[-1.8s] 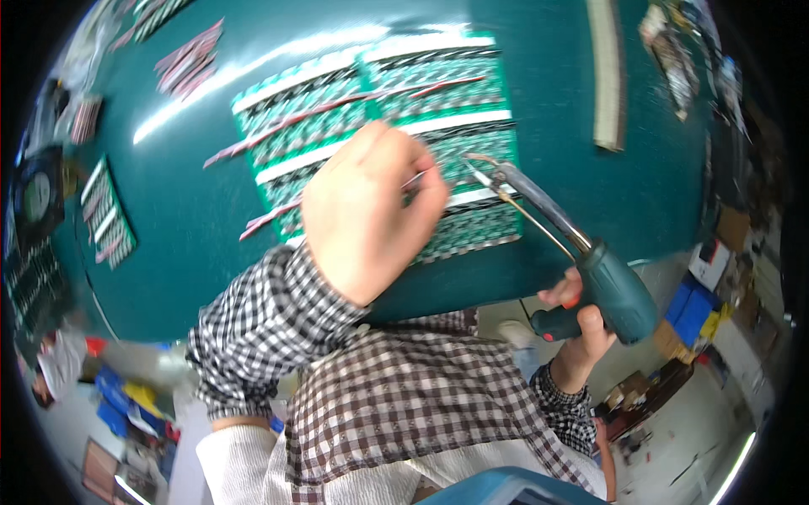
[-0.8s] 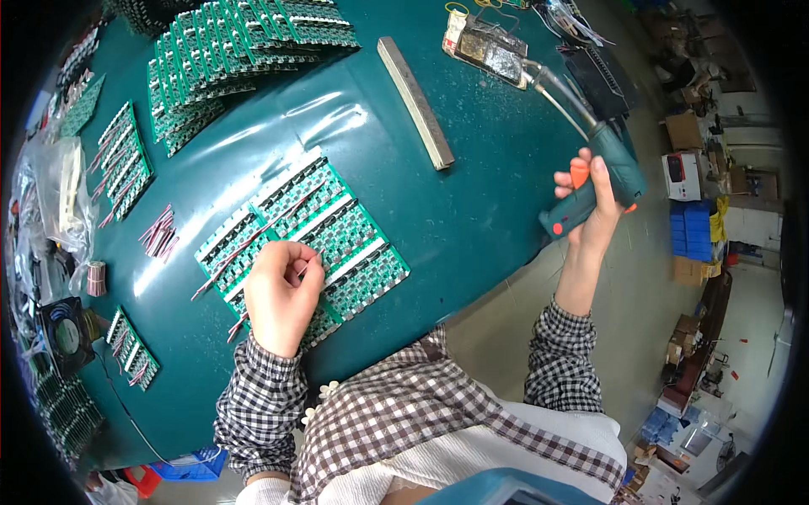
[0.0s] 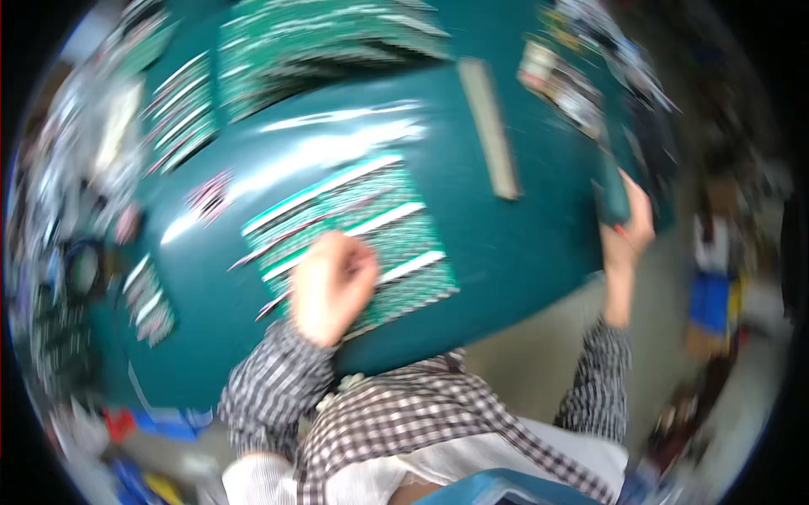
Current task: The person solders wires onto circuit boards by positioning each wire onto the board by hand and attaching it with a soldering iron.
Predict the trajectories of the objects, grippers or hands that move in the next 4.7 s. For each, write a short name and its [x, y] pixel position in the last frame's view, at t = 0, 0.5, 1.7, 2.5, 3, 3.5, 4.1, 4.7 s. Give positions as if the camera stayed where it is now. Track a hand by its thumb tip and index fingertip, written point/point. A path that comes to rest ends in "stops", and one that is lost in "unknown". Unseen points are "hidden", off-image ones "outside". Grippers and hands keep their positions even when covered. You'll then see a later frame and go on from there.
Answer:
green soldering gun: [612, 187] [632, 218] [636, 221] [608, 210] [663, 195] [671, 194] [681, 195] [655, 207]
left hand: [365, 263]/[362, 257] [400, 261]/[397, 258] [409, 241]/[406, 240] [385, 261]/[381, 257] stops
right hand: [612, 203]/[624, 171] [634, 223]/[641, 202] [631, 225]/[641, 204] [614, 218]/[622, 195] [653, 192]/[643, 185] [661, 192]/[651, 185] [675, 189]/[662, 187] [640, 205]/[641, 199]

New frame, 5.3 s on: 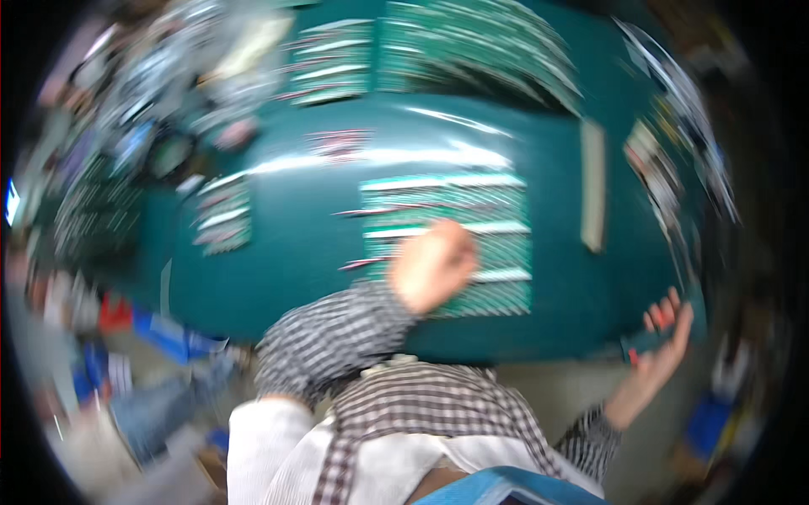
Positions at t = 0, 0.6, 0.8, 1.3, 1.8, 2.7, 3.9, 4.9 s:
green soldering gun: [683, 313] [659, 307] [657, 308] [654, 310] [657, 325] [676, 317] [701, 294] [692, 299]
left hand: [466, 259]/[463, 254] [123, 95]/[82, 121] [151, 98]/[109, 90] [409, 212]/[395, 142] [306, 110]/[286, 52] [461, 262]/[466, 240] stops
right hand: [689, 305]/[670, 289] [681, 297]/[668, 287] [675, 300]/[662, 289] [672, 302]/[658, 294] [674, 318]/[661, 301] [669, 316]/[655, 301] [698, 287]/[687, 282] [676, 296]/[680, 295]

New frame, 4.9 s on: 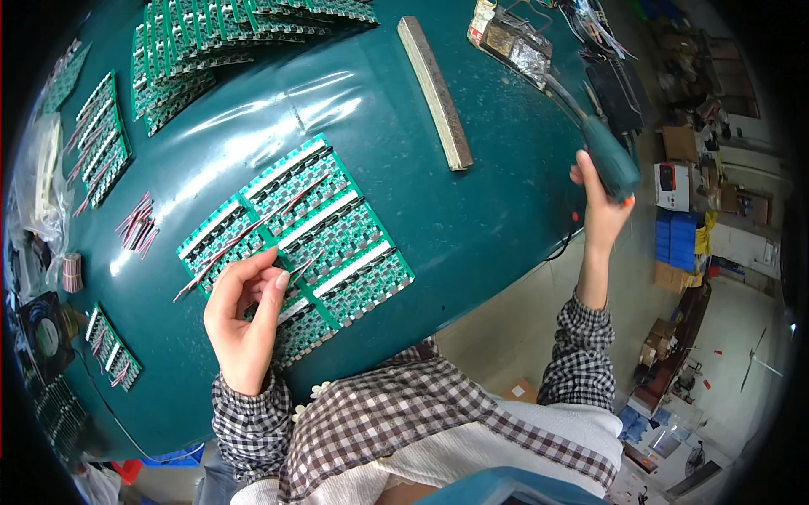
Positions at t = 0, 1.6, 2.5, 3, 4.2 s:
green soldering gun: [604, 151] [526, 254] [512, 271] [508, 274] [504, 280]
red, white and black wire lead: [297, 270] [311, 264] [320, 258] stops
left hand: [279, 279]/[269, 254] [308, 268]/[306, 261] [316, 259]/[313, 255] stops
right hand: [582, 157]/[587, 151] [521, 286]/[496, 262] [494, 306]/[483, 281] [488, 314]/[481, 288] [481, 318]/[477, 293]

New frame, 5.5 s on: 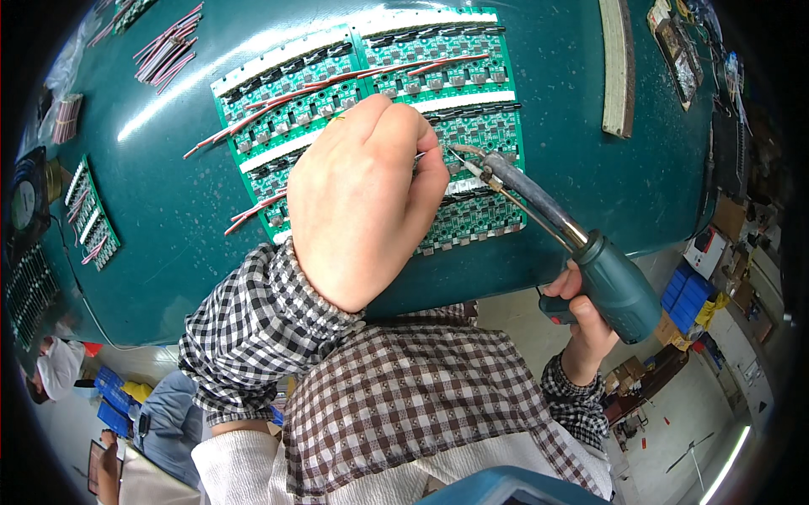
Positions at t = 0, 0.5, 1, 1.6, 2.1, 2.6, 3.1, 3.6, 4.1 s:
green soldering gun: [608, 271] [607, 272] [614, 275] [642, 227] [642, 223] [641, 219] [642, 218] [627, 254] [612, 264]
left hand: [421, 151]/[414, 146] [419, 151]/[416, 146] [419, 152]/[416, 146] [404, 216]/[429, 170] [397, 207]/[437, 163] [405, 211]/[432, 161] [389, 209]/[448, 161] [401, 160]/[410, 149] [412, 159]/[415, 152]
right hand: [566, 301]/[574, 271] [570, 304]/[574, 250] [571, 304]/[576, 285] [633, 253]/[602, 214] unknown

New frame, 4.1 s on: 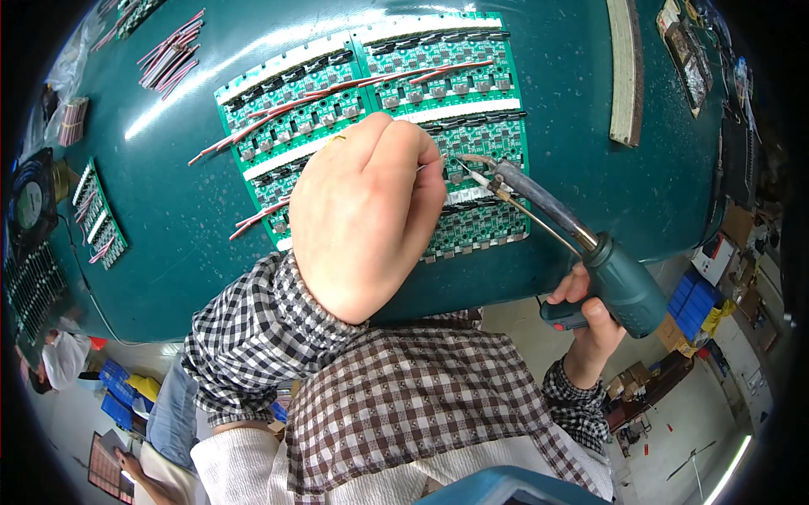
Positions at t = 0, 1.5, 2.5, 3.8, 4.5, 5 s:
green soldering gun: [616, 274] [612, 276] [619, 277] [616, 274] [619, 274] [631, 267]
right hand: [585, 306]/[579, 258] [581, 309]/[577, 255] [589, 308]/[583, 257] [583, 306]/[578, 254] [586, 308]/[582, 254] [607, 297]/[593, 251]

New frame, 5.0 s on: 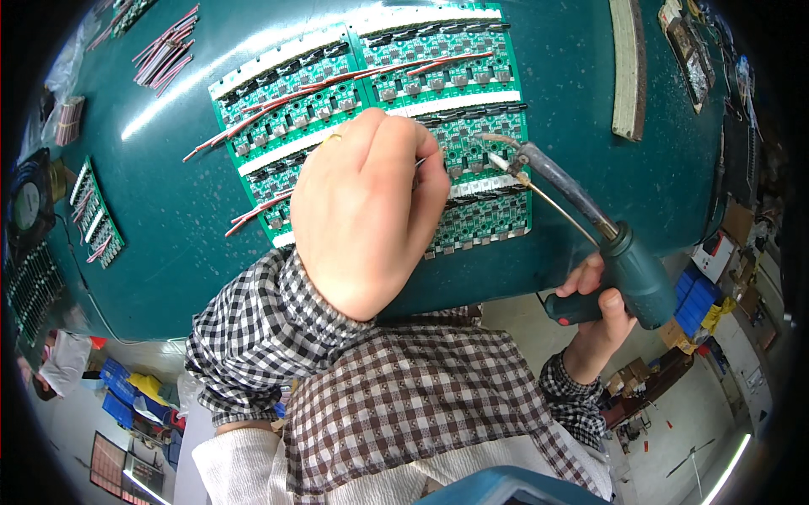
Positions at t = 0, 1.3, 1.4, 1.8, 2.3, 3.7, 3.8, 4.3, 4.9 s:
green soldering gun: [632, 264] [643, 236] [643, 234] [645, 233] [658, 218] [634, 202] [636, 202] [640, 196] [645, 196]
red, white and black wire lead: [420, 162] [415, 166] [414, 166] [417, 162] [381, 171] hidden hidden hidden hidden
left hand: [418, 163]/[417, 158] [394, 204]/[447, 162] [395, 207]/[449, 163] [395, 208]/[442, 170] [230, 170]/[213, 144] outside outside/[548, 501] [174, 54]/[162, 49] [170, 47]/[162, 53]
right hand: [608, 293]/[593, 247] [639, 259]/[602, 225] [639, 258]/[603, 223] [643, 257]/[607, 222] [662, 231]/[630, 208] [638, 201]/[610, 183] stops

